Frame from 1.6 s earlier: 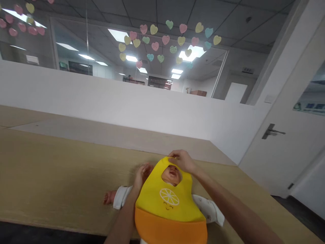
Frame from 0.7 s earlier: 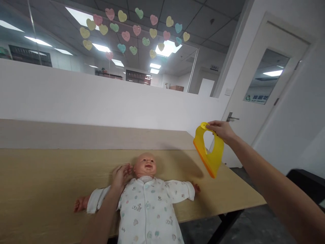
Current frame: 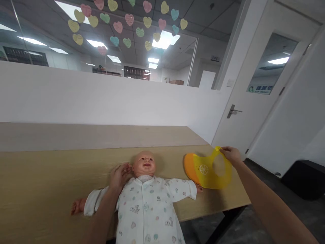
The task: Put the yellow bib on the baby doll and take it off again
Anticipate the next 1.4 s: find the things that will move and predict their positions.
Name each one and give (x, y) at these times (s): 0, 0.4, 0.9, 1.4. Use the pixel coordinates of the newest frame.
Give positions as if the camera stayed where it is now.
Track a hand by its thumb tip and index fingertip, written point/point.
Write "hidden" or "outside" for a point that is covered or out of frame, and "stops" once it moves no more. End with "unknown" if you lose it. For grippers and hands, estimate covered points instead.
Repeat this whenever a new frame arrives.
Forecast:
yellow bib with orange pocket: (211, 163) (212, 169) stops

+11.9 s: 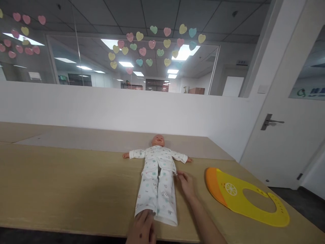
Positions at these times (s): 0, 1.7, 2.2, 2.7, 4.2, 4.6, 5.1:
right hand: (179, 175)/(177, 173) (179, 176)/(176, 176) (179, 176)/(176, 176) (179, 177)/(176, 176) (172, 173)/(169, 167) (174, 175)/(173, 169) (193, 199)/(190, 197)

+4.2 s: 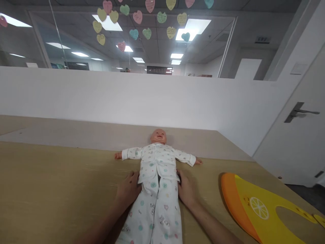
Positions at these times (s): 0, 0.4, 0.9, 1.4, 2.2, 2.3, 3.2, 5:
yellow bib with orange pocket: (264, 211) (264, 211) (264, 211) (264, 211) (261, 207) (253, 201) outside (158, 159)
left hand: (139, 184)/(140, 178) (135, 181)/(139, 177) (133, 182)/(135, 176) (132, 182)/(133, 177) (132, 185)/(135, 180) (131, 187)/(134, 179) outside/(133, 230) (150, 138)/(153, 142)
right hand: (175, 181)/(171, 173) (178, 184)/(177, 175) (207, 230)/(202, 224) outside (289, 215)/(287, 211) (287, 209)/(285, 205) outside/(230, 218) (167, 139)/(165, 142)

